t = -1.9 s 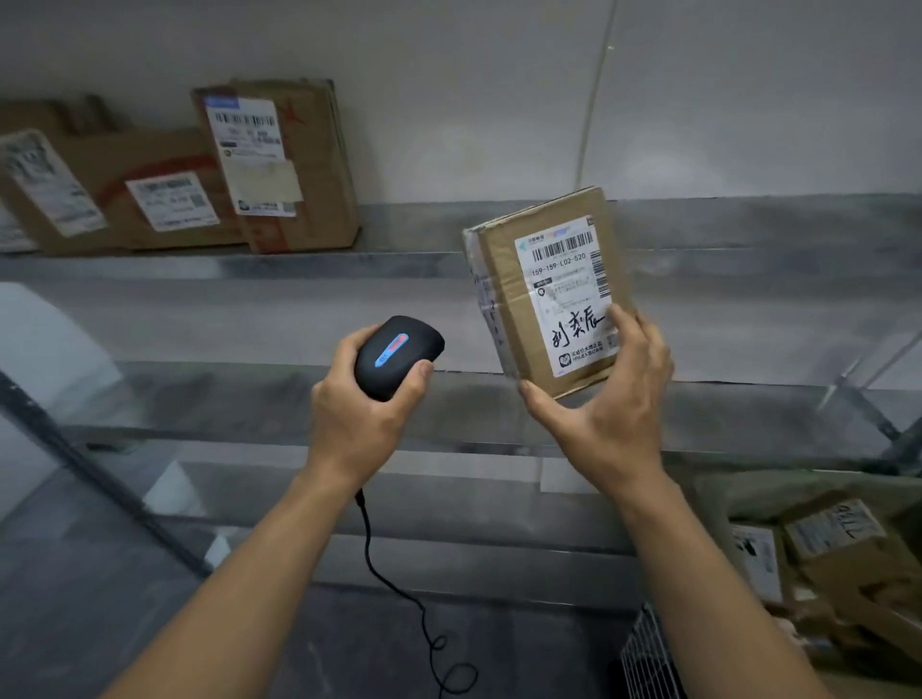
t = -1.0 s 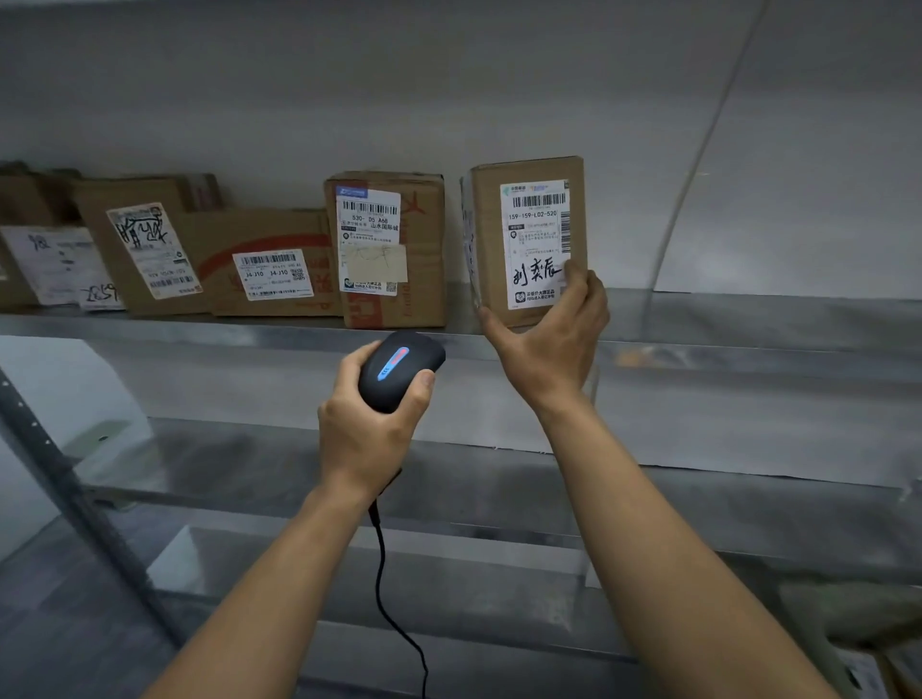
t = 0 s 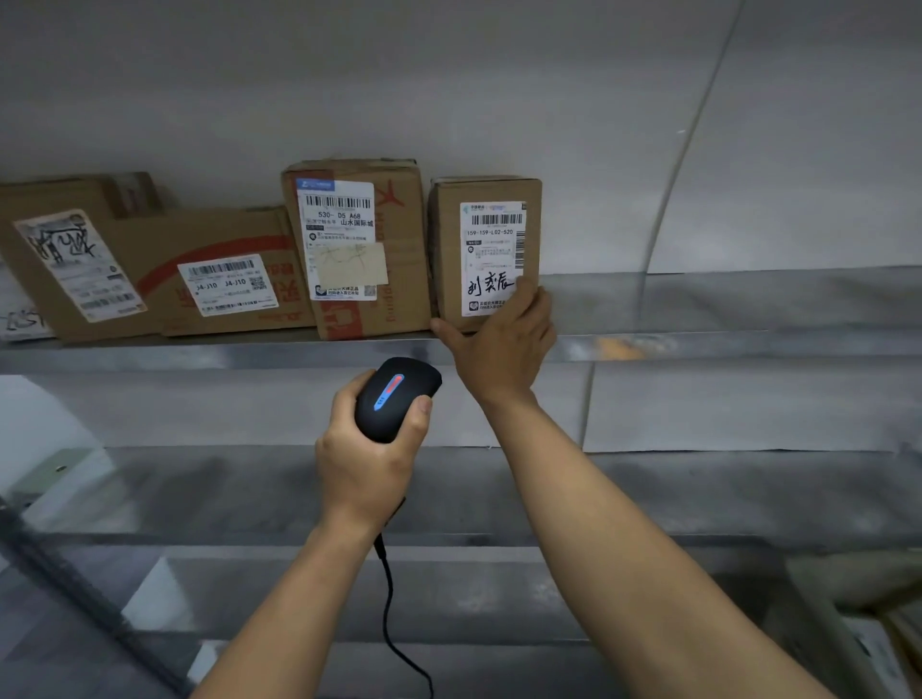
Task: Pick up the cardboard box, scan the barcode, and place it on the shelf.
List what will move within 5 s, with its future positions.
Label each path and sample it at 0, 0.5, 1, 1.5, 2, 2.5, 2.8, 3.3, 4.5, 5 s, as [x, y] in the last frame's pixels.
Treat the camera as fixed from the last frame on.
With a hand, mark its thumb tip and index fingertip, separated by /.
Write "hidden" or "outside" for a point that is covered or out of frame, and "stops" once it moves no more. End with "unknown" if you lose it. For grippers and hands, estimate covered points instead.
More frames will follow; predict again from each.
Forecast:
black corded barcode scanner: [395, 398] [447, 394] [656, 440] outside outside outside outside outside outside [812, 521]
cardboard box marked 7786: outside outside outside outside outside outside outside outside outside [880, 486]
left hand: [422, 397]/[378, 375] [475, 396]/[435, 371] [688, 455]/[648, 416] outside outside outside outside outside outside/[921, 468] [846, 558]/[812, 492]
right hand: [430, 319]/[522, 286] [509, 337]/[550, 301] [751, 458]/[796, 429] outside outside outside outside outside outside outside

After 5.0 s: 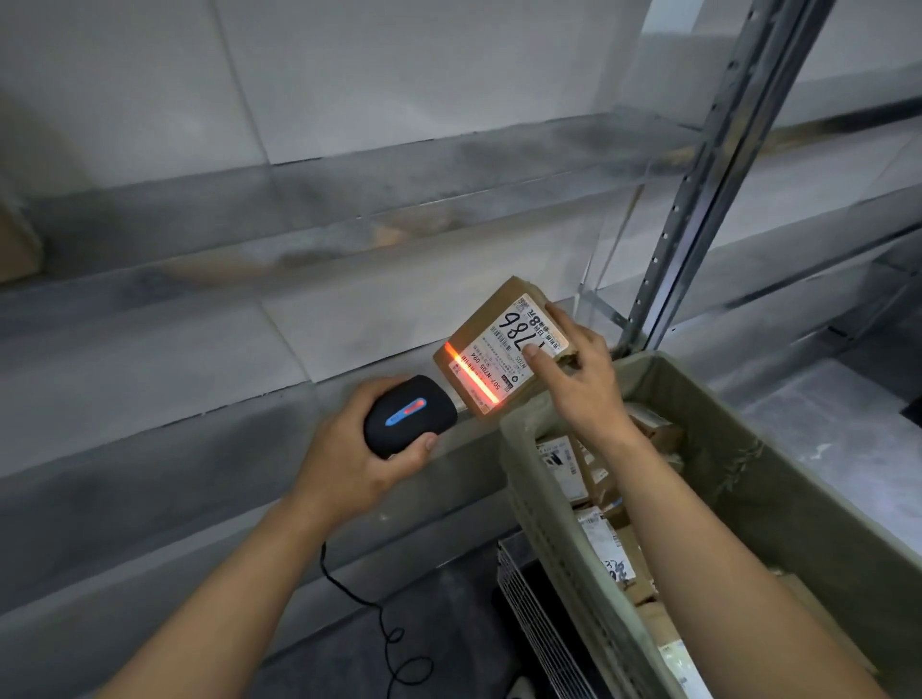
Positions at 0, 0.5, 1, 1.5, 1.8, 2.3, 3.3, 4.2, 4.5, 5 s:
black corded barcode scanner: [409, 415] [319, 510] [268, 588] [285, 542] [248, 541] [9, 512] outside [37, 350] [205, 348] [476, 364]
cardboard box marked 7786: [503, 347] [433, 396] [401, 444] [410, 434] [397, 416] [235, 281] [45, 138] [14, 142] [14, 142] hidden
left hand: [433, 443]/[413, 384] [348, 548]/[319, 467] [302, 629]/[271, 535] [327, 581]/[281, 485] [295, 571]/[239, 481] [50, 522]/outside outside [68, 364]/[29, 314] [231, 367]/[204, 317] [495, 378]/[477, 334]
right hand: [525, 346]/[549, 306] [453, 394]/[470, 345] [421, 434]/[434, 382] [425, 422]/[441, 366] [425, 405]/[432, 336] [281, 260]/[277, 157] [60, 96]/[6, 25] [167, 126]/[135, 51] [338, 232]/[321, 162] [587, 362]/[595, 310]

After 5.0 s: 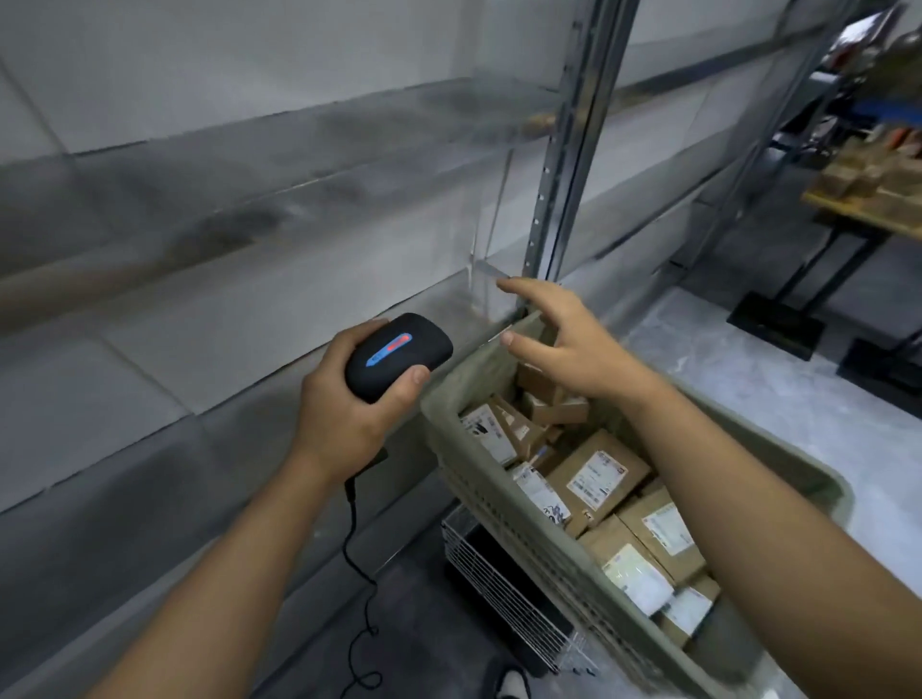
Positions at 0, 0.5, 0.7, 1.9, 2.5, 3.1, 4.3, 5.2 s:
black corded barcode scanner: [396, 356] [526, 328] [529, 331] [522, 327] [512, 329] [521, 333] [291, 355] [29, 531]
small cardboard box with clear tape over label: [540, 379] [540, 379] [540, 379] [547, 375] [552, 378] [575, 337] [408, 310] [263, 359]
left hand: [420, 367]/[390, 324] [547, 339]/[520, 309] [548, 340]/[522, 311] [533, 329]/[520, 319] [526, 332]/[508, 321] [539, 347]/[520, 315] [332, 368]/[271, 317] [94, 542]/[2, 465]
right hand: [504, 331]/[500, 278] [604, 358]/[609, 318] [591, 370]/[597, 336] [537, 389]/[550, 372] [545, 400]/[558, 373] [575, 374]/[582, 328] [428, 378]/[416, 303] [295, 442]/[301, 296]

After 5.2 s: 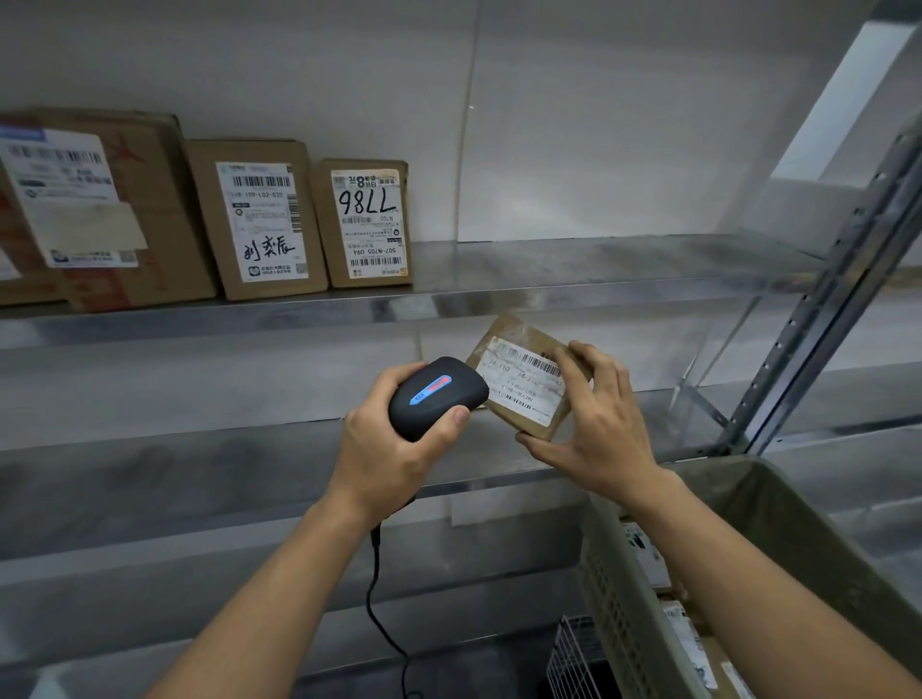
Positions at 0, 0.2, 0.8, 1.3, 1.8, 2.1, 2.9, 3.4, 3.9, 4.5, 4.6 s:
black corded barcode scanner: [436, 398] [432, 406] [448, 419] [494, 445] [499, 423] [464, 365] [392, 324] [363, 315] [371, 324] [459, 335] [492, 341]
small cardboard box with clear tape over label: [524, 378] [515, 382] [535, 388] [569, 392] [591, 355] [598, 275] [506, 187] [463, 212] [457, 222] stops
left hand: [463, 412]/[432, 369] [455, 422]/[425, 377] [479, 435]/[440, 389] [525, 470]/[482, 412] [537, 448]/[485, 380] [505, 382]/[448, 325] [428, 337]/[381, 295] [392, 324]/[352, 291] [399, 332]/[362, 301] [483, 347]/[456, 315] [517, 354]/[490, 322]
right hand: [522, 436]/[564, 348] [513, 445]/[562, 350] [518, 447]/[578, 349] [540, 451]/[601, 354] [549, 414]/[616, 323] [555, 340]/[626, 260] [460, 242]/[546, 202] [412, 268]/[494, 231] [428, 280]/[475, 254] [530, 319]/[554, 283] [562, 340]/[585, 306]

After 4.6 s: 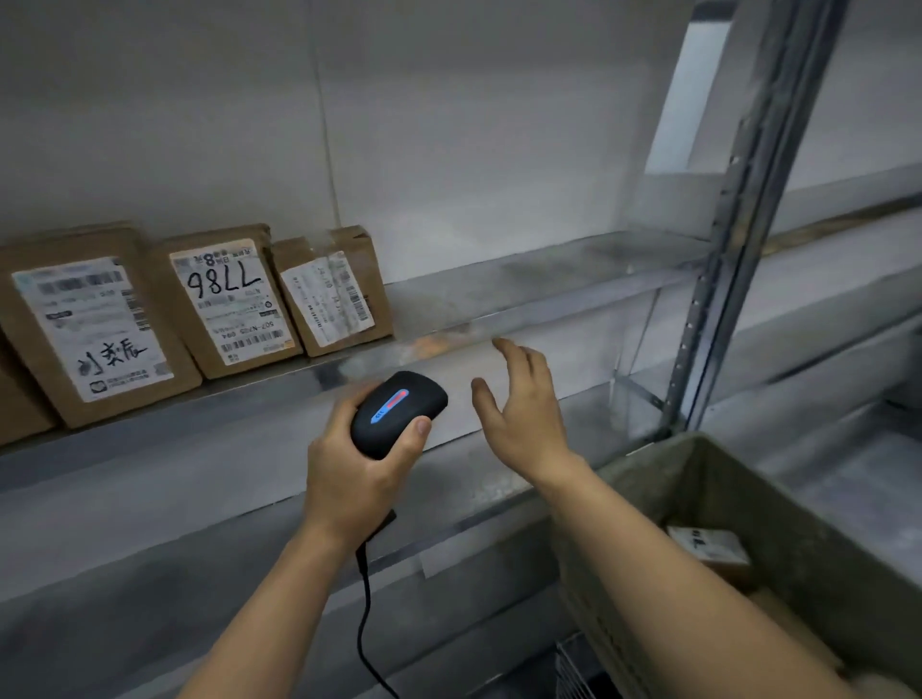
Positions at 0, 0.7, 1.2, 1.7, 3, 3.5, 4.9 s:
black corded barcode scanner: [396, 412] [666, 487] [739, 486] [695, 473] [676, 474] [681, 475] [579, 484]
small narrow box with scribbled white label: [710, 555] [710, 555] [710, 555] [710, 555] [708, 536] [727, 486] [595, 420]
left hand: [424, 423]/[392, 388] [694, 508]/[665, 463] [766, 505]/[738, 464] [717, 490]/[697, 456] [696, 484]/[676, 464] [702, 490]/[680, 461] [611, 494]/[567, 461]
right hand: [479, 382]/[495, 340] [766, 597]/[801, 577] [820, 627]/[858, 611] [736, 572]/[749, 539] [720, 564]/[717, 524] [733, 516]/[739, 470] [603, 461]/[620, 391]

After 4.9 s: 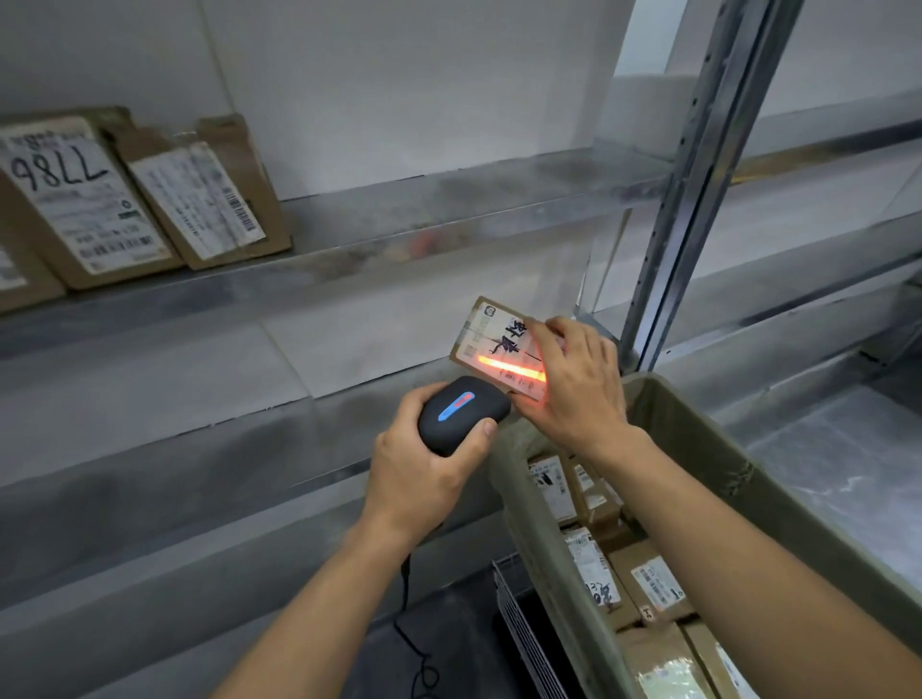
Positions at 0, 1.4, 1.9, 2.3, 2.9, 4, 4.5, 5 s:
black corded barcode scanner: [461, 414] [164, 408] [128, 440] [157, 431] [260, 403] [621, 422] [602, 404] [563, 402]
small narrow box with scribbled white label: [504, 350] [327, 158] [302, 151] [302, 159] [300, 166] hidden hidden hidden
left hand: [490, 425]/[455, 390] [200, 420]/[160, 379] [174, 447]/[119, 418] [199, 440]/[149, 413] [288, 413]/[258, 378] [639, 443]/[625, 405] [616, 420]/[604, 388] [572, 415]/[563, 391]
right hand: [512, 393]/[536, 321] [302, 216]/[395, 154] [263, 202]/[358, 164] [259, 221]/[357, 172] [362, 271]/[409, 221] [738, 521]/[767, 504] [642, 489]/[661, 476] [561, 495]/[585, 478]

